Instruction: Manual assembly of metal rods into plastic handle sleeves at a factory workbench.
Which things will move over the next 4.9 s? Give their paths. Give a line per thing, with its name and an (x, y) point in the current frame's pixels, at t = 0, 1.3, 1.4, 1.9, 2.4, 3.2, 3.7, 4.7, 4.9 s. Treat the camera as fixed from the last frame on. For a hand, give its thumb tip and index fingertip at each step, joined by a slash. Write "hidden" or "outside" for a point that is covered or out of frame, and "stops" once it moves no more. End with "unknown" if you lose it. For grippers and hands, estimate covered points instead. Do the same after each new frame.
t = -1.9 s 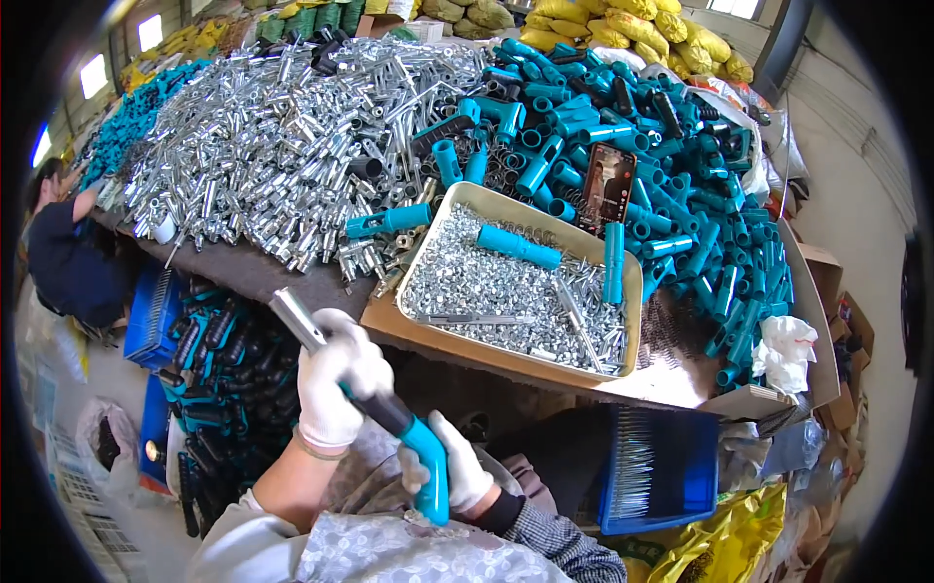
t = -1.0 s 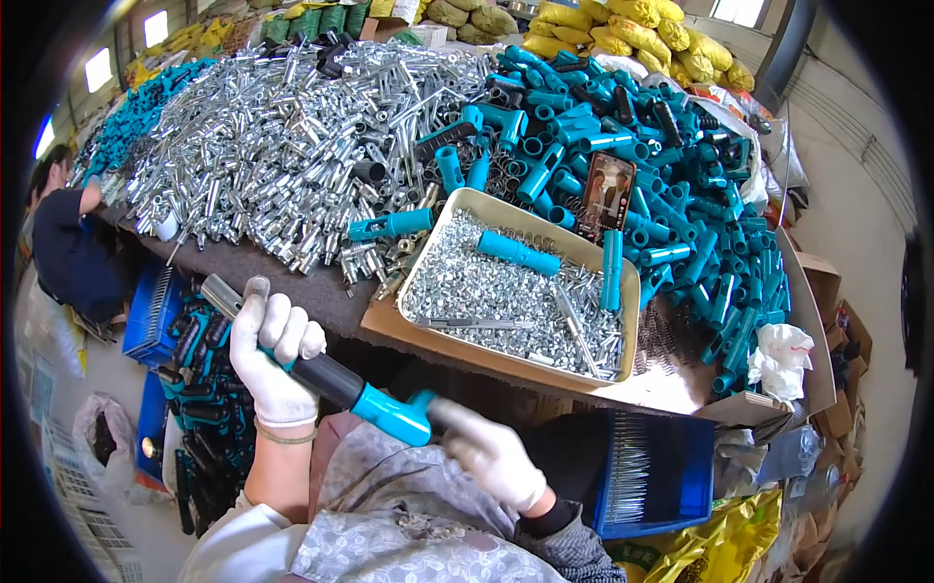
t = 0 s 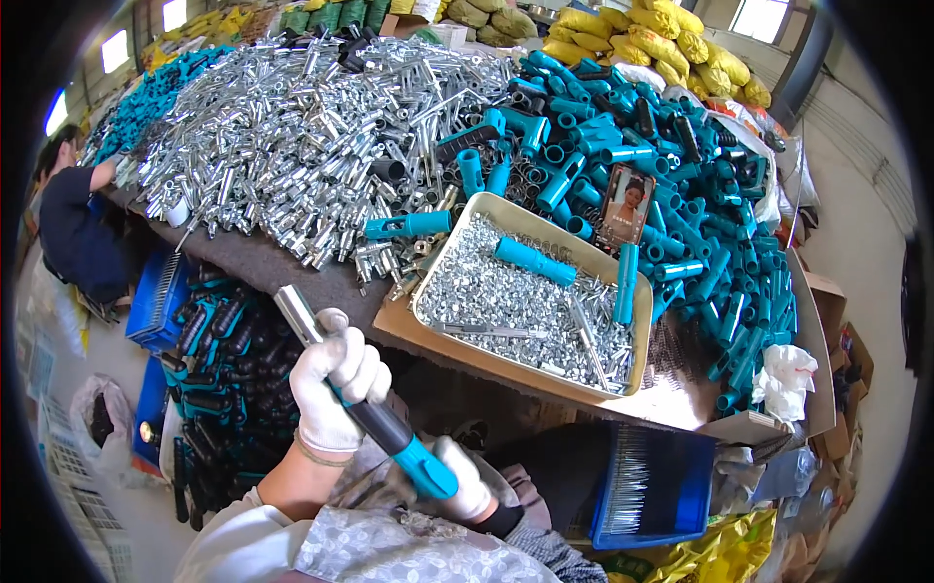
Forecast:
teal and black pistol-grip tool: (374, 417) (436, 447) (439, 451) (452, 449) (454, 477) (463, 467) (472, 478) (474, 470) (472, 469)
short metal nozzle: hidden hidden hidden (379, 381) (393, 430) (387, 420) (390, 426) (395, 437) (395, 434)
left hand: (321, 337)/(327, 320) (308, 238)/(301, 226) (293, 241)/(292, 224) (396, 396)/(388, 373) (406, 461)/(422, 426) (399, 435)/(401, 417) (396, 470)/(405, 456) (397, 454)/(407, 441) (396, 447)/(406, 433)
right hand: (414, 461)/(394, 466) (436, 441)/(412, 423) (428, 439)/(411, 413) (414, 437)/(422, 404) (432, 473)/(410, 465) (422, 460)/(425, 432) (435, 481)/(426, 458) (433, 471)/(434, 445) (436, 469)/(436, 441)

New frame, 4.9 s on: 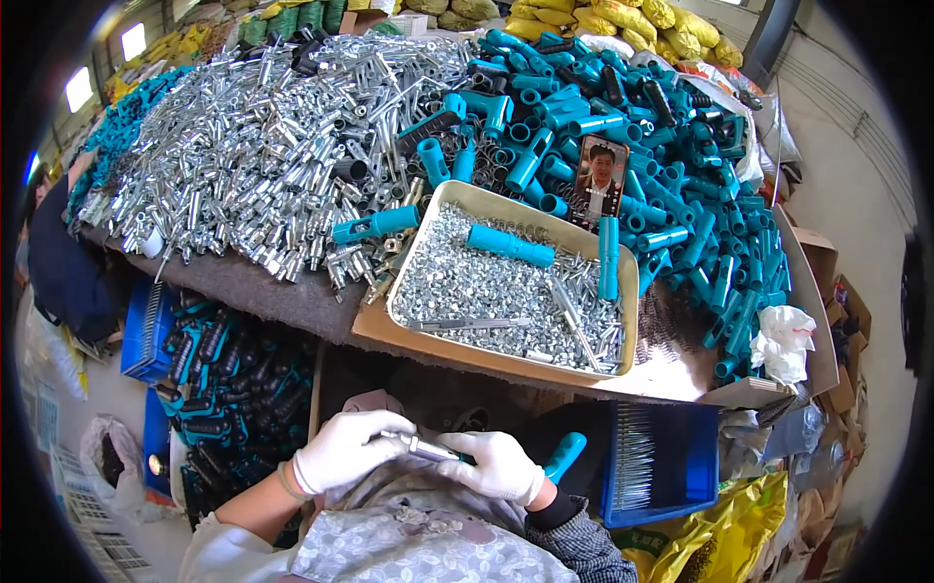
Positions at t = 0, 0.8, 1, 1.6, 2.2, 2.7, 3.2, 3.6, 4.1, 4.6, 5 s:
teal and black pistol-grip tool: (479, 465) (423, 450) (431, 443) (442, 441) hidden hidden hidden (300, 384) (242, 467) (264, 484) hidden
short metal nozzle: (397, 437) hidden hidden hidden hidden hidden hidden (394, 396) hidden hidden hidden
left hand: (399, 450)/(408, 435) (418, 462)/(427, 427) (420, 467)/(424, 438) (448, 446)/(444, 419) (446, 432)/(437, 420) (445, 435)/(438, 422) (443, 436)/(436, 425) (287, 426)/(276, 377) (236, 493)/(227, 459) (257, 502)/(263, 489) (284, 503)/(278, 495)
right hand: (442, 468)/(440, 439) (448, 407)/(449, 405) unknown

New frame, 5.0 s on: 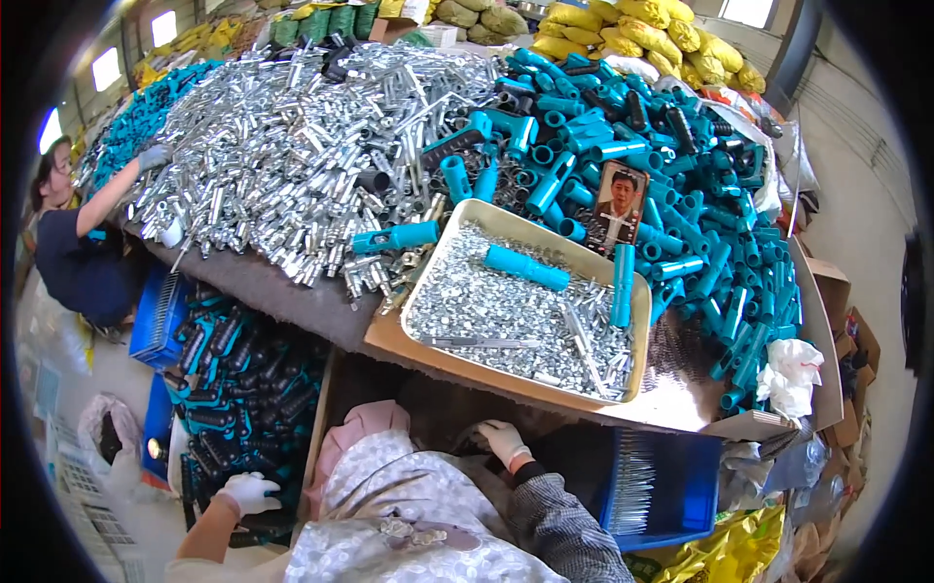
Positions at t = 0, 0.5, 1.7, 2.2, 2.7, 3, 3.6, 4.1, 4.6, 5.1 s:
slotted metal tube: hidden hidden hidden hidden (336, 303) (344, 333) (399, 427) (429, 458) (411, 457) (411, 460)
left hand: (281, 500)/(276, 492) (343, 329)/(345, 313) (362, 228)/(365, 226) (354, 276)/(363, 270) (388, 200)/(398, 193) (378, 188)/(383, 181) (368, 400)/(374, 397) (438, 489)/(441, 442) (430, 485)/(419, 446) (430, 487)/(422, 449)
right hand: (478, 424)/(473, 425) (470, 420)/(448, 414) (360, 295)/(336, 283) (373, 290)/(344, 285) (340, 310)/(326, 298) (341, 346)/(335, 323) (423, 459)/(428, 434) (452, 452)/(439, 445) (552, 250)/(573, 259) (552, 248)/(569, 254)

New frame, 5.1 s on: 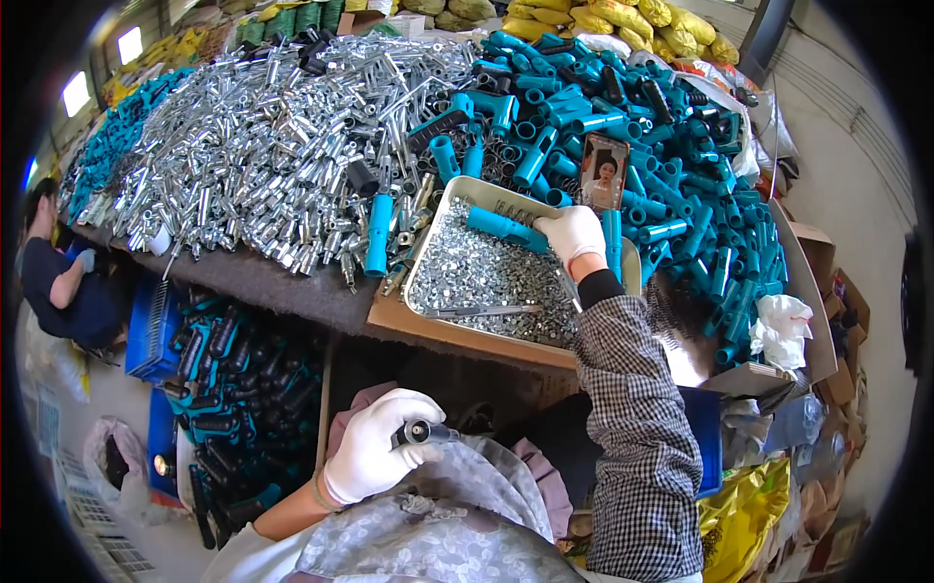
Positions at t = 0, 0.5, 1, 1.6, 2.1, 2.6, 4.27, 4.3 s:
slotted metal tube: (425, 433) (423, 411) (442, 389) (476, 425) (485, 456) (496, 458) (468, 435) (470, 433)
dark coil spring: hidden (592, 315) (513, 415) (507, 428) (502, 457) hidden (494, 425) (498, 418)
left hand: (446, 458)/(434, 420) (425, 429)/(414, 392) (410, 378)/(397, 334) (459, 432)/(468, 406) (484, 476)/(494, 446) (494, 474)/(500, 453) (465, 457)/(465, 425) (465, 455)/(464, 422)
right hand: (535, 220)/(552, 224) (579, 328)/(577, 321) (542, 435)/(545, 419) (539, 438)/(531, 423) (512, 468)/(512, 454) (554, 465)/(557, 454) (578, 437)/(584, 423) (563, 440)/(568, 426)

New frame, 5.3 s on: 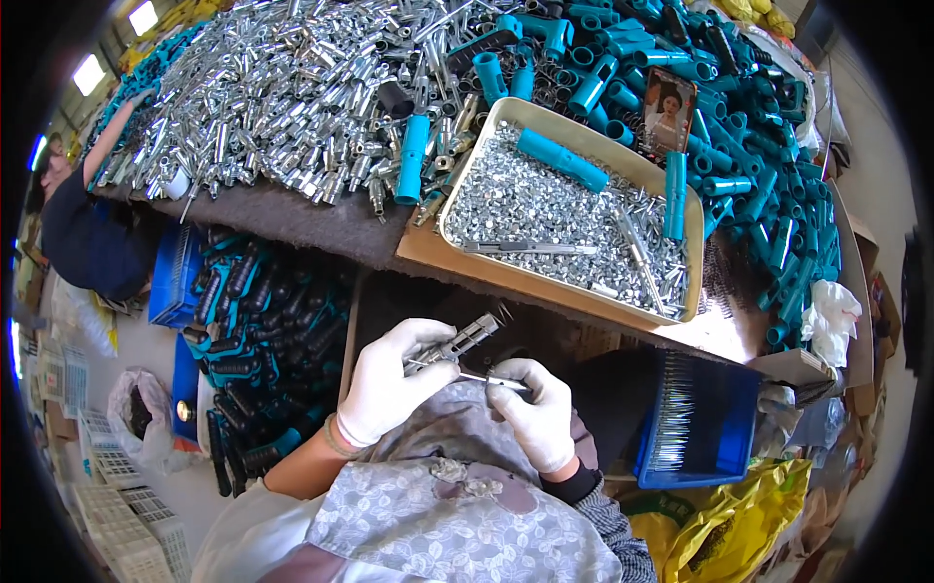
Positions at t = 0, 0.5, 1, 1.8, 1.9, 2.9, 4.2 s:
slotted teal plastic sleeve: (413, 159) (413, 159) (413, 159) (413, 159) (413, 159) (413, 159) (572, 430)
slotted metal tube: (454, 345) (441, 384) (448, 401) (447, 370) (448, 367) (417, 357) (484, 412)
dark coil spring: (489, 322) (485, 378) (484, 395) hidden hidden (457, 342) hidden
thin metal rod: (487, 380) (546, 379) (527, 388) hidden hidden hidden hidden
left hand: (452, 370)/(447, 331) (438, 400)/(437, 373) (443, 415)/(450, 392) (425, 401)/(432, 376) (424, 398)/(430, 372) (418, 380)/(411, 348) (496, 435)/(505, 401)
right hand: (490, 392)/(488, 382) (580, 382)/(576, 378) (542, 395)/(537, 388) (493, 357)/(486, 335) (499, 351)/(492, 326) (459, 198)/(452, 194) (594, 463)/(584, 419)

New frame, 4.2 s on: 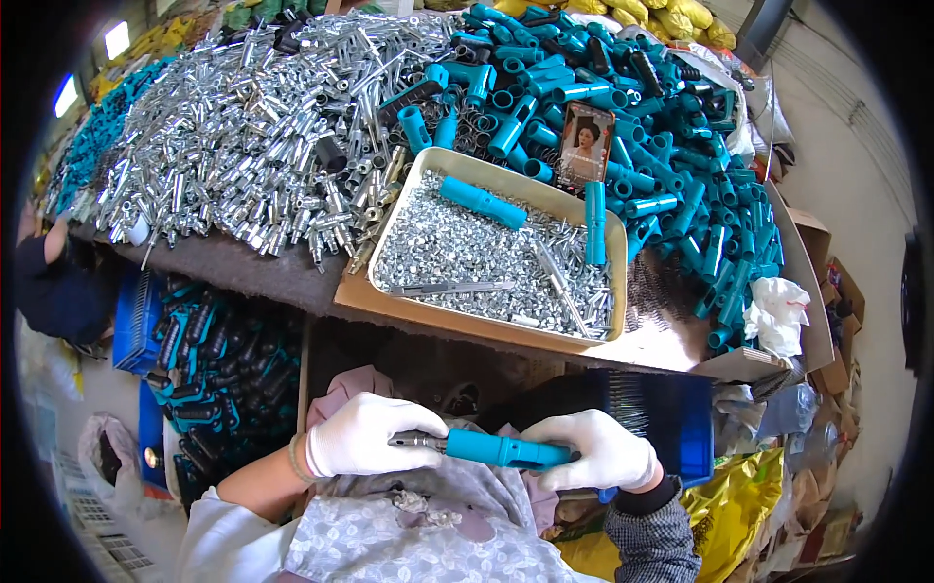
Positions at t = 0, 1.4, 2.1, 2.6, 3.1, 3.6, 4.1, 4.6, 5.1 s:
slotted teal plastic sleeve: (508, 452) (516, 430) (479, 452) (471, 456) (485, 440) (468, 432) (445, 427) (451, 434) (447, 420)
left hand: (436, 462)/(442, 430) (443, 455)/(452, 420) (439, 475)/(447, 437) (457, 483)/(472, 435) (478, 467)/(492, 426) (462, 459)/(469, 416) (450, 446)/(449, 412) (442, 453)/(447, 417) (425, 442)/(438, 402)
right hand: (534, 480)/(521, 441) (519, 446)/(520, 417) (480, 463)/(480, 431) (470, 466)/(465, 419) (599, 300)/(600, 288) (595, 288)/(595, 287) (468, 427)/(477, 419) (460, 437)/(472, 418) (461, 260)/(474, 253)

